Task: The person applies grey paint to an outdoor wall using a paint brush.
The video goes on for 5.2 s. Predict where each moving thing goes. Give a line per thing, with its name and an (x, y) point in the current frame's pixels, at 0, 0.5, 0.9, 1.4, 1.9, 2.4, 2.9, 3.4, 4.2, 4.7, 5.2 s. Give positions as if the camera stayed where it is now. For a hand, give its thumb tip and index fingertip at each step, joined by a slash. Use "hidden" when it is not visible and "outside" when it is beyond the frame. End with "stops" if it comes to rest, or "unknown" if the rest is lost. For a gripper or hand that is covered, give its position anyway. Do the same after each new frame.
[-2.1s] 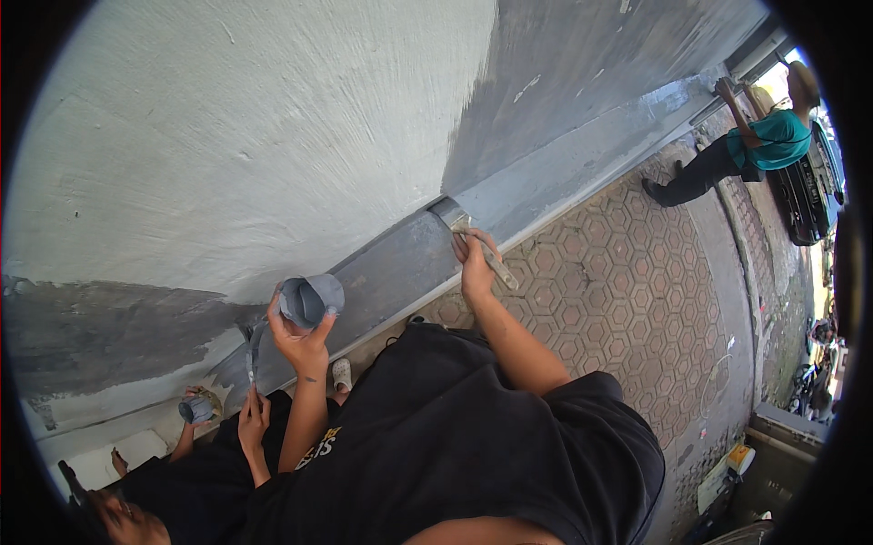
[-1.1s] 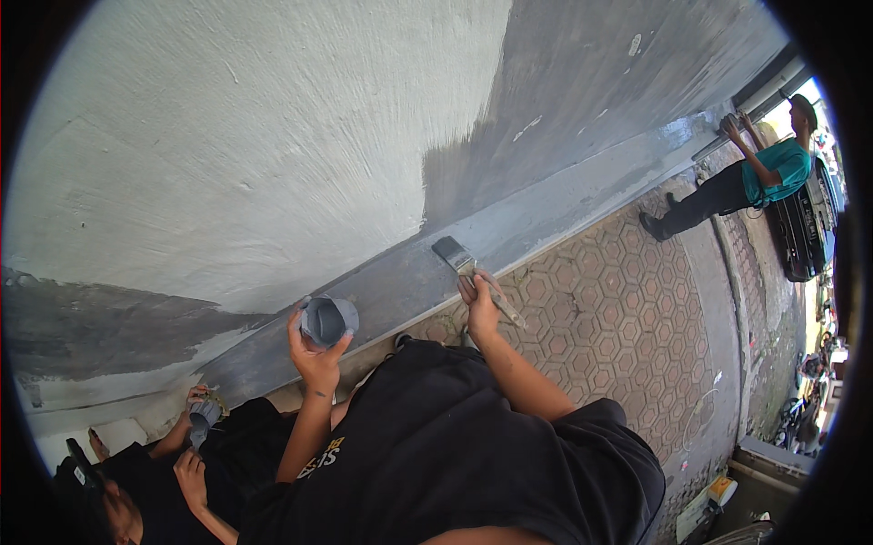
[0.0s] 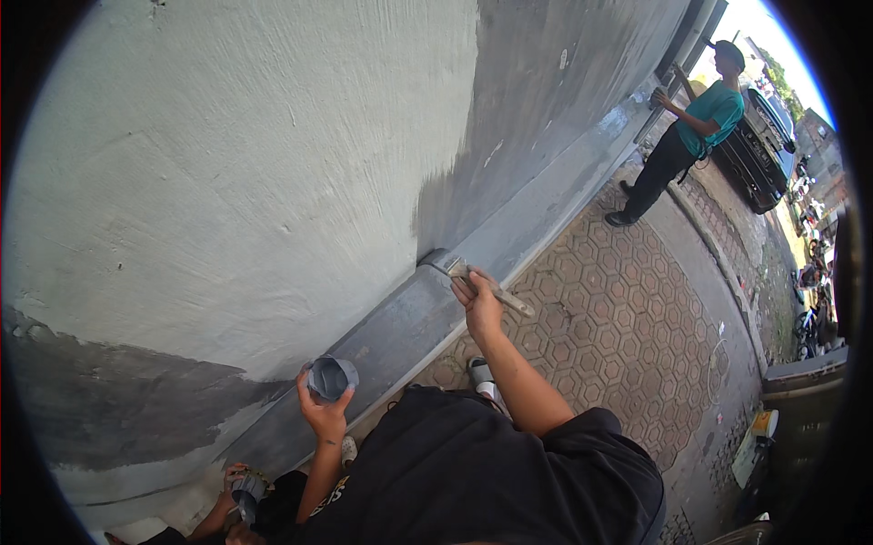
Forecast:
wooden-handled paint brush: (471, 278) (508, 204) (493, 274) (533, 123) (525, 196) (532, 106) (567, 47) outside hidden hidden (533, 183)
small cup of grey paint: (330, 379) (338, 366) (339, 367) (367, 368) (383, 352) (389, 338) (395, 328) (399, 320) (410, 314) (414, 303) (416, 310)
left hand: (351, 388)/(312, 366) (358, 376)/(321, 352) (358, 380)/(323, 353) (384, 383)/(351, 353) (400, 367)/(369, 339) (409, 353)/(376, 323) (414, 342)/(377, 313) (421, 335)/(387, 308) (431, 330)/(396, 303) (436, 320)/(401, 291) (438, 326)/(404, 296)
right hand: (475, 275)/(470, 267) (532, 218)/(522, 202) (496, 269)/(492, 262) (564, 144)/(551, 128) (533, 188)/(525, 181) (555, 116)/(540, 103) (587, 42)/(568, 37) outside unknown

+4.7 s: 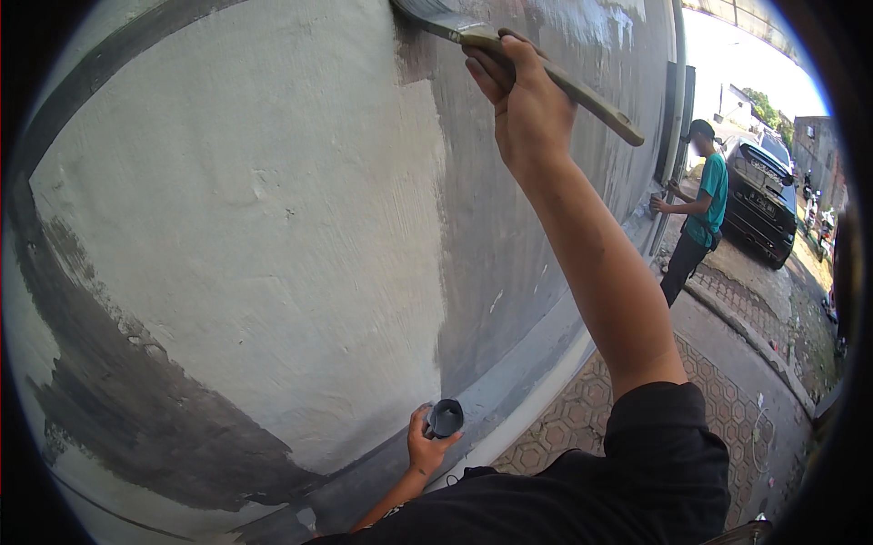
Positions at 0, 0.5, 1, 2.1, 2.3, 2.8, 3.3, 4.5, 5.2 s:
wooden-handled paint brush: (502, 49) (530, 317) (528, 399) (507, 347) (516, 290) (533, 181) (521, 339) (522, 62) (510, 162)
small cup of grey paint: (443, 420) (445, 424) (459, 393) (438, 418) (441, 420) (453, 421) (455, 422) (453, 416) (445, 426)
left hand: (461, 433)/(433, 410) (462, 437)/(435, 413) (469, 409)/(447, 379) (452, 432)/(424, 409) (454, 433)/(425, 410) (465, 436)/(440, 412) (466, 436)/(443, 411) (465, 431)/(442, 406) (458, 440)/(433, 417)
right hand: (522, 37)/(503, 33) (544, 316)/(537, 309) (522, 406)/(514, 399) (504, 335)/(498, 345) (512, 272)/(504, 281) (549, 184)/(532, 172) (529, 325)/(520, 328) (523, 33)/(512, 50) (524, 165)/(511, 147)

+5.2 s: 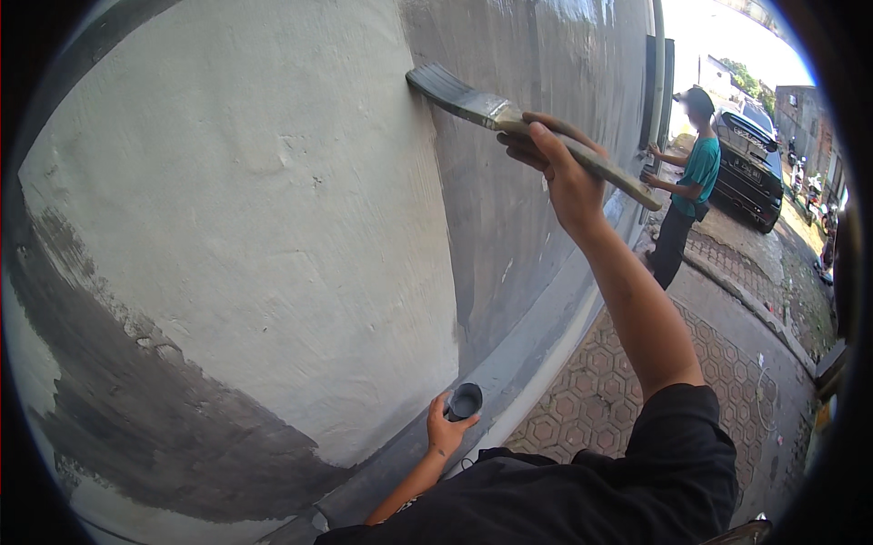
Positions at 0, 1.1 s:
wooden-handled paint brush: (524, 128) (506, 322)
small cup of grey paint: (464, 402) (447, 431)
left hand: (478, 415)/(451, 394) (458, 445)/(434, 423)
right hand: (538, 129)/(522, 115) (519, 332)/(513, 324)

